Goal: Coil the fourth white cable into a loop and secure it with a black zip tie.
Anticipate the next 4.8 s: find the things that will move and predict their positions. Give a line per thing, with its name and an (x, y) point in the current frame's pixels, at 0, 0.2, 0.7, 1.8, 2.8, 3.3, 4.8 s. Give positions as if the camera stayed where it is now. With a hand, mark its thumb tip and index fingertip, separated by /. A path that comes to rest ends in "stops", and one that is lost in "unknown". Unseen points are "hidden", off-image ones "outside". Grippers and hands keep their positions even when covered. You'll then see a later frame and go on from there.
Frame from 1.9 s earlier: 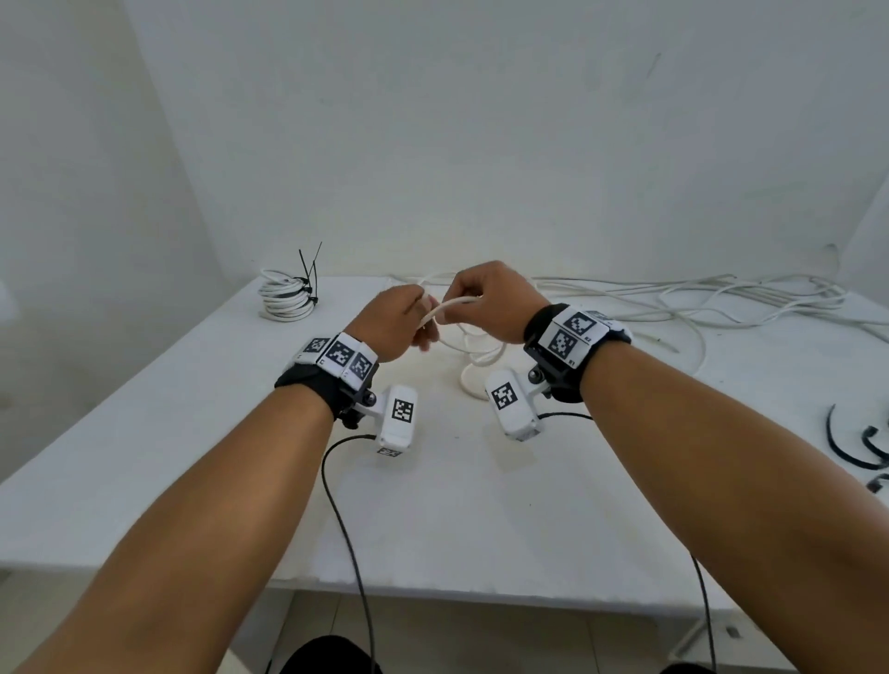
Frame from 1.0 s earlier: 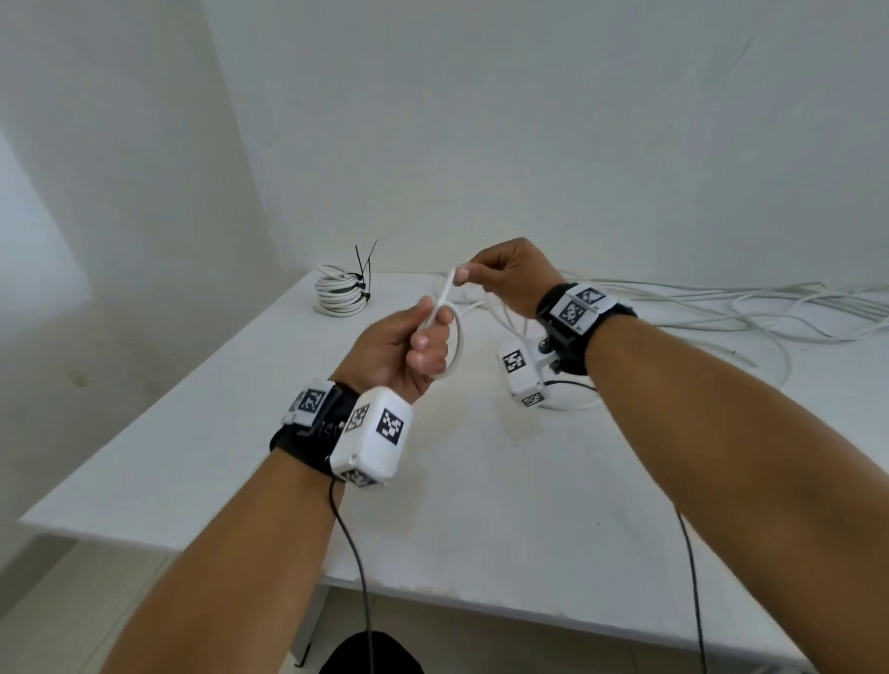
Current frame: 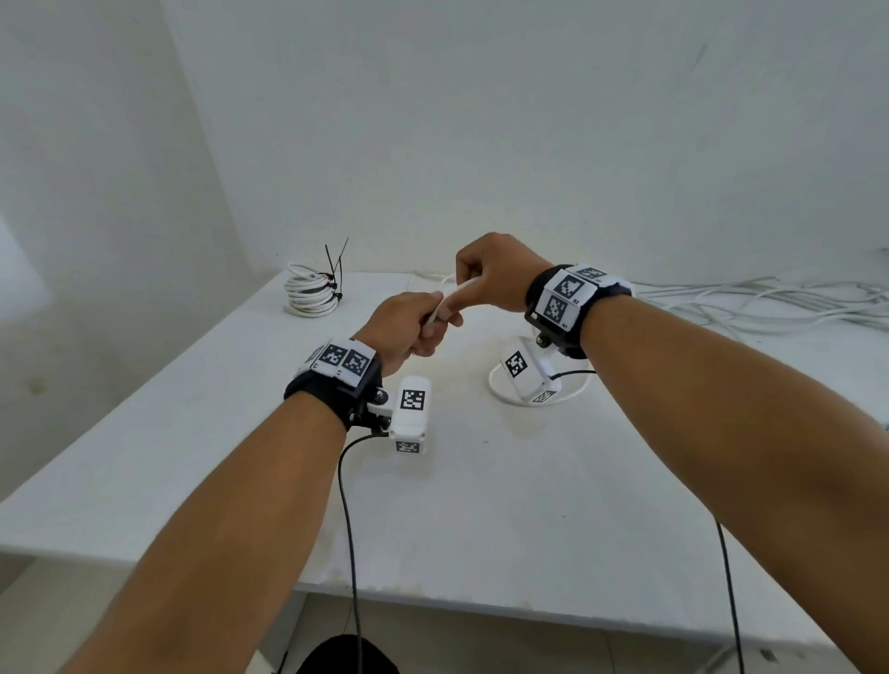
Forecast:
white cable (fourth): (442, 306) (446, 296) (462, 277) (518, 329) (495, 325) (538, 341) (526, 348)
left hand: (436, 297)/(455, 323) (440, 283)/(452, 315) (438, 254)/(470, 256) (512, 308)/(536, 346) (489, 304)/(507, 308) (531, 325)/(547, 369) (528, 317)/(539, 374)
right hand: (440, 315)/(471, 296) (449, 288)/(484, 272) (490, 281)/(491, 306) (535, 316)/(535, 313) (515, 386)/(500, 386) (530, 348)/(548, 344) (528, 346)/(548, 337)

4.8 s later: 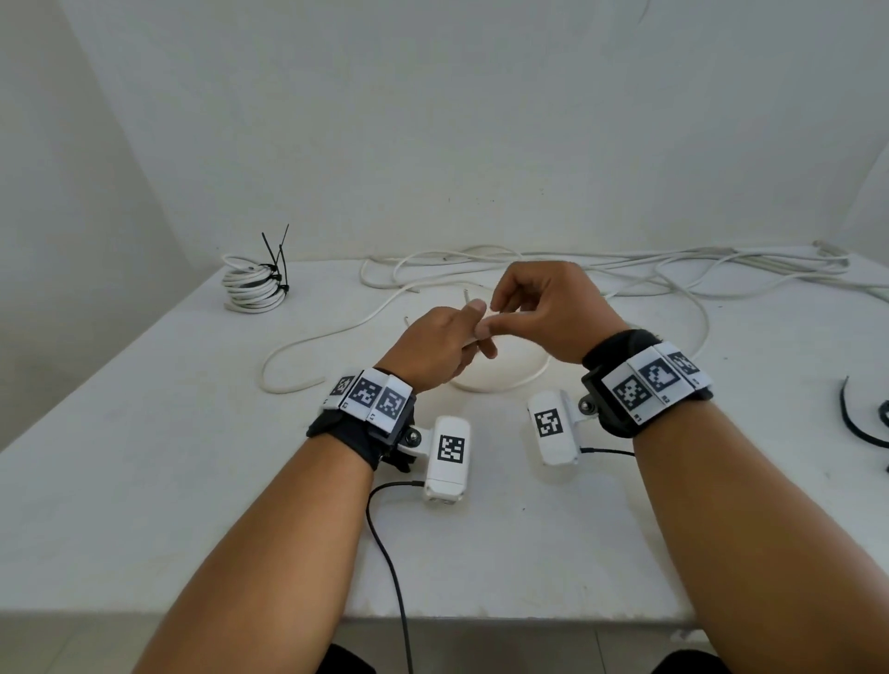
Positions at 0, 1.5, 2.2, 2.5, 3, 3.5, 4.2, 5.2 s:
white cable (fourth): (476, 331) (480, 320) (454, 302) (451, 294) (423, 283) (416, 288) (454, 295) (469, 342)
left hand: (477, 297)/(493, 357) (470, 284)/(493, 352) (430, 263)/(479, 282) (419, 262)/(465, 295) (364, 237)/(398, 291) (381, 243)/(394, 279) (471, 282)/(465, 320) (436, 267)/(462, 324)
right hand: (478, 329)/(498, 318) (495, 296)/(500, 293) (486, 325)/(475, 341) (473, 301)/(454, 334) (469, 307)/(457, 308) (481, 326)/(484, 343) (471, 336)/(471, 348) (456, 316)/(441, 295)

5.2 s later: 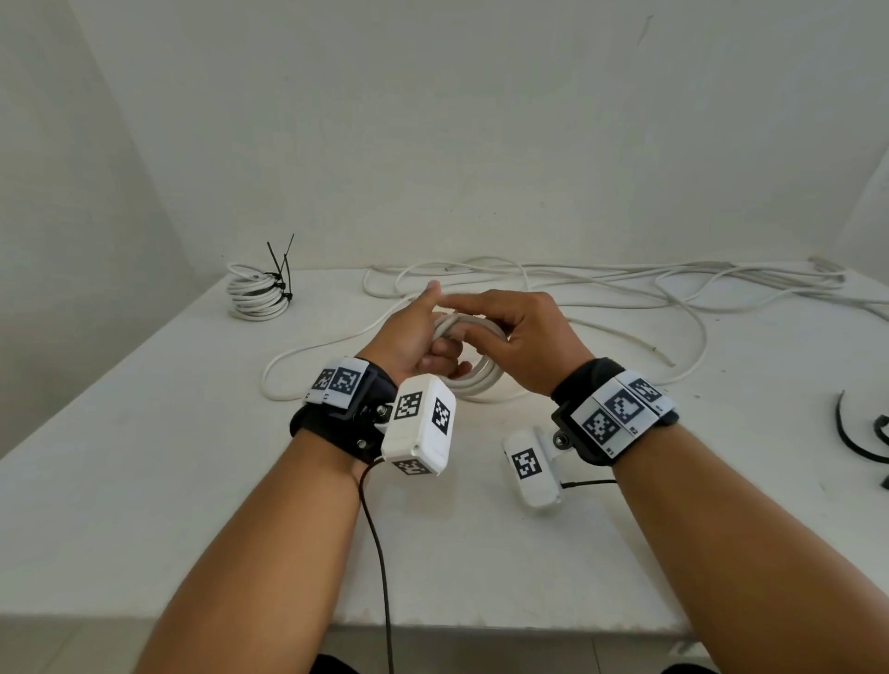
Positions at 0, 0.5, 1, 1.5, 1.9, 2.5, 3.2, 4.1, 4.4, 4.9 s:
white cable (fourth): (469, 353) (494, 301) (597, 327) (664, 365) (640, 364) (484, 373) (475, 391) (457, 371) (468, 380) (466, 373)
black zip tie: (847, 441) (847, 441) (847, 441) (812, 398) (786, 365) (523, 317) (482, 370) (446, 316) (465, 347) (474, 331)
left hand: (437, 278)/(463, 335) (472, 259)/(497, 273) (598, 282)/(602, 293) (662, 320)/(656, 335) (637, 318)/(631, 333) (484, 326)/(476, 340) (482, 340)/(494, 342) (450, 319)/(451, 328) (459, 342)/(471, 340) (466, 320)/(464, 339)
right hand: (457, 327)/(443, 306) (504, 268)/(496, 263) (608, 289)/(611, 287) (827, 425)/(867, 421) (820, 383)/(827, 389) (522, 321)/(531, 314) (501, 355)/(486, 352) (456, 370)/(455, 362) (468, 336)/(471, 334) (492, 303)/(496, 304)

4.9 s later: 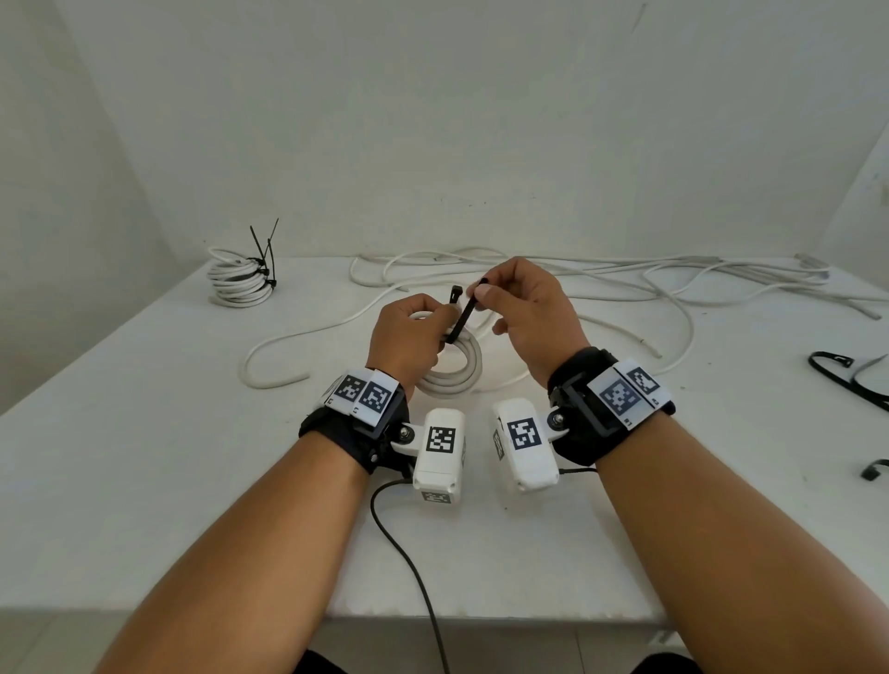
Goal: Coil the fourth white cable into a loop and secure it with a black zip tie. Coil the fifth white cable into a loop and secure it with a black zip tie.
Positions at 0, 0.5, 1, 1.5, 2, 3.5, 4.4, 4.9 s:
white cable (fourth): (453, 361) (453, 372) (454, 368) (450, 355) (455, 364) (486, 374) (225, 339) (201, 304)
black zip tie: (461, 318) (465, 332) (469, 335) (467, 325) (472, 333) (493, 312) (211, 292) (201, 276)
left hand: (454, 308)/(451, 326) (456, 319)/(456, 331) (464, 317)/(468, 317) (466, 304)/(467, 310) (469, 312)/(475, 315) (477, 310)/(491, 327) (211, 305)/(226, 313) (220, 312)/(209, 330)
right hand: (481, 290)/(484, 291) (468, 317)/(476, 309) (473, 320)/(470, 311) (477, 299)/(504, 302) (480, 306)/(471, 304) (485, 281)/(483, 305) (287, 441)/(347, 394) (278, 469)/(347, 362)

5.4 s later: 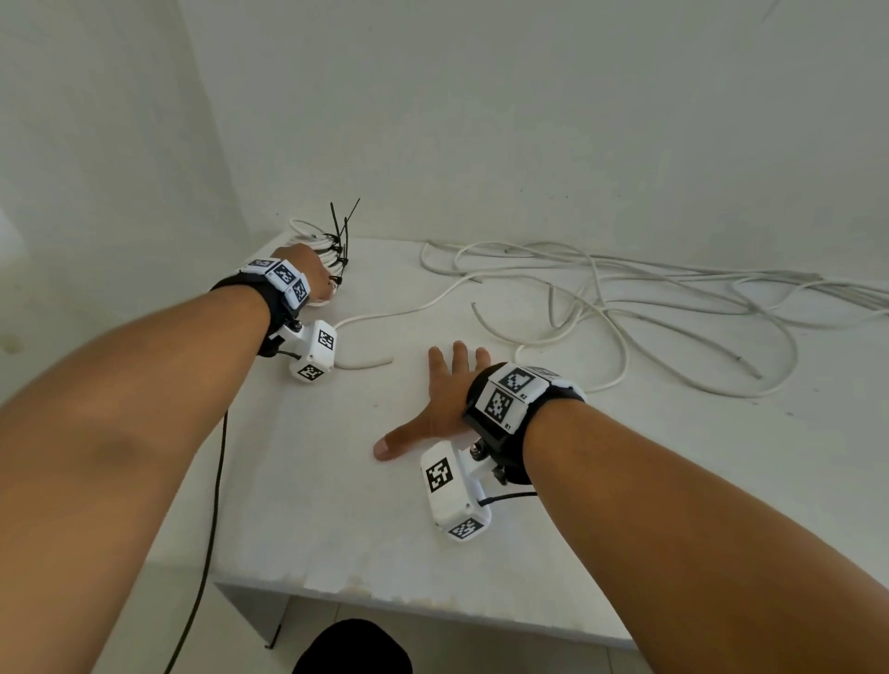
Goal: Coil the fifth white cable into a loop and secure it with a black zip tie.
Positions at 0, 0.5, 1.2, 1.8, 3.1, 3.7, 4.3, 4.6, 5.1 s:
white cable (fifth): (431, 303) (431, 303) (460, 199) (605, 247) (521, 309) (532, 326) (450, 243) (469, 237) (506, 280)
left hand: (333, 288)/(324, 289) (353, 337)/(329, 338) (432, 192)/(444, 178) (601, 217)/(621, 218) (526, 245)/(547, 243) (528, 313)/(541, 339) (436, 243)/(461, 250) (454, 236)/(484, 233) (500, 247)/(516, 245)
right hand: (379, 453)/(437, 345) (378, 455)/(435, 349) (468, 368)/(470, 355) (661, 208)/(653, 219) (533, 316)/(532, 354) (537, 327)/(569, 320) (434, 218)/(476, 219) (498, 201)/(540, 224) (529, 321)/(536, 341)

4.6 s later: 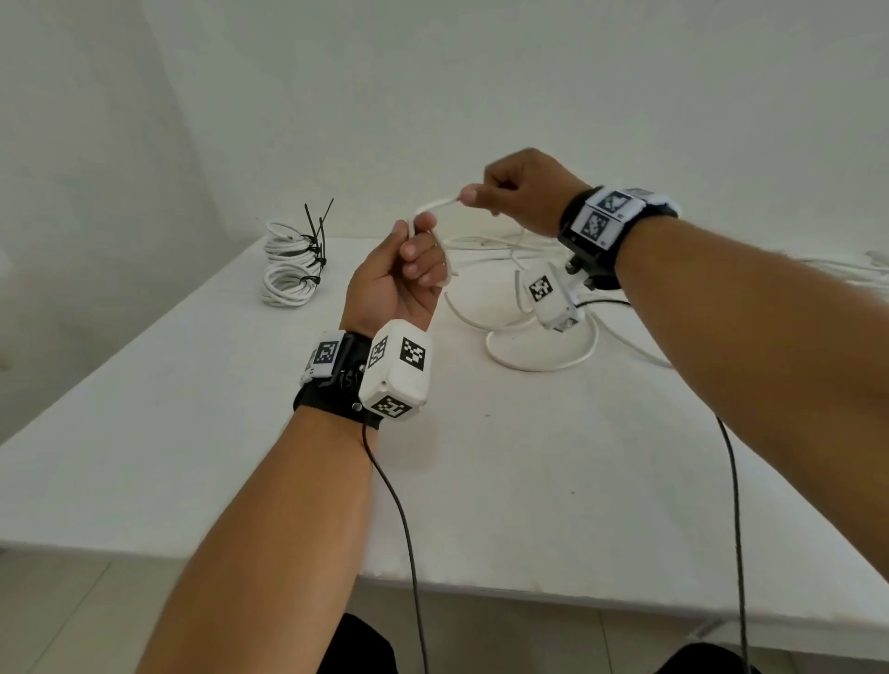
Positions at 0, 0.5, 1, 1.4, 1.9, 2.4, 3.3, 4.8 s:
white cable (fifth): (433, 229) (477, 269) (535, 310) (521, 314) (494, 274) (465, 293) (525, 320) (499, 280)
left hand: (413, 228)/(440, 223) (461, 237)/(475, 234) (526, 291)/(542, 323) (516, 310)/(539, 332) (488, 252)/(519, 240) (444, 265)/(465, 258) (515, 291)/(539, 334) (493, 273)/(511, 275)
right hand: (456, 193)/(499, 213) (492, 307)/(502, 326) (525, 322)/(536, 319) (536, 297)/(557, 301) (521, 300)/(504, 328) (506, 352)/(508, 374) (546, 314)/(572, 329) (520, 330)/(520, 341)

